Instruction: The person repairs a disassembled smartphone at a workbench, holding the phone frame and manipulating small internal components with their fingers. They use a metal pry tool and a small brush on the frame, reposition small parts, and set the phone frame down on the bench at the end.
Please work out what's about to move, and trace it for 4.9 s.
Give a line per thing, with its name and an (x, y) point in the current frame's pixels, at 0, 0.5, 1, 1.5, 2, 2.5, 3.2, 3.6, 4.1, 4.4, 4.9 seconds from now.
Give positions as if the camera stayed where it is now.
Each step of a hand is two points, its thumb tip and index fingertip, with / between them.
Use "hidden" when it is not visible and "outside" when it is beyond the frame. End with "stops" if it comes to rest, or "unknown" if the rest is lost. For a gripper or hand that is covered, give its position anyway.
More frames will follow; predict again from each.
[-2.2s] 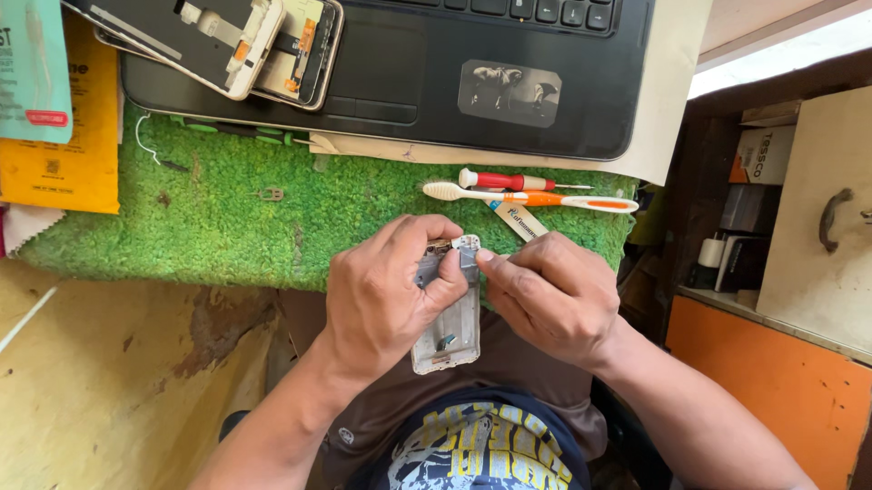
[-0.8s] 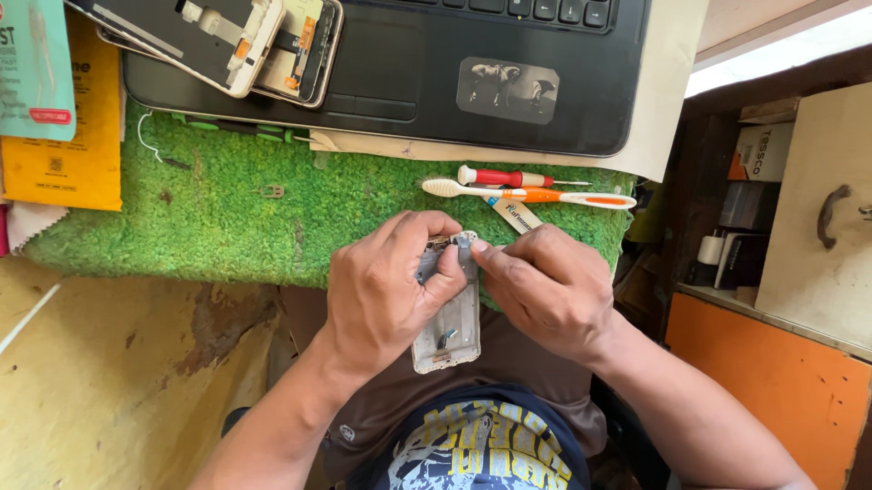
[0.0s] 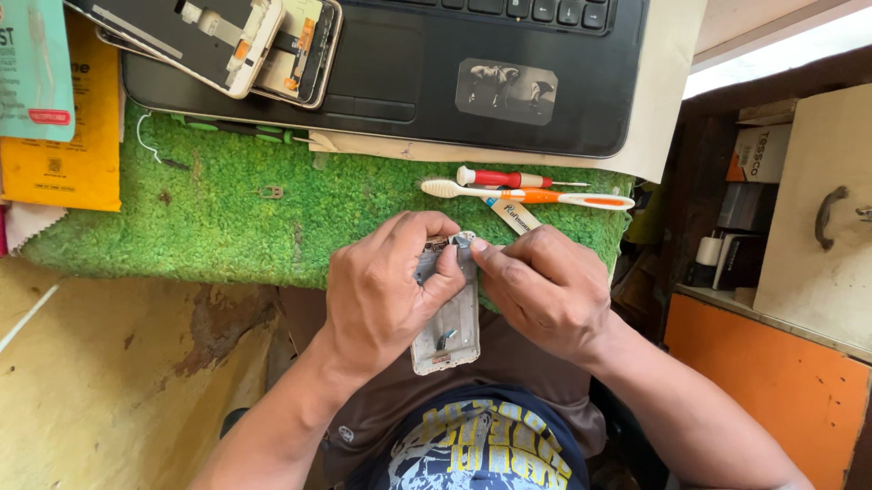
thin metal pry blade: (465, 250) (464, 254) (468, 237) (464, 240) (465, 241) (465, 241) (462, 243) (463, 239) (491, 222) (520, 211) (477, 221)
left hand: (458, 251)/(449, 229) (458, 252)/(449, 230) (455, 250)/(447, 226) (453, 251)/(445, 227) (452, 252)/(446, 229) (453, 251)/(448, 228) (453, 252)/(447, 229) (453, 252)/(449, 227) (451, 249)/(445, 213) (450, 244)/(441, 213) (430, 229)/(433, 207)
right hand: (486, 259)/(477, 245) (485, 267)/(478, 249) (494, 242)/(484, 226) (493, 243)/(478, 231) (495, 243)/(480, 230) (493, 239)/(484, 229) (491, 245)/(473, 232) (489, 240)/(476, 228) (512, 223)/(508, 214) (542, 214)/(542, 207) (500, 220)/(507, 210)

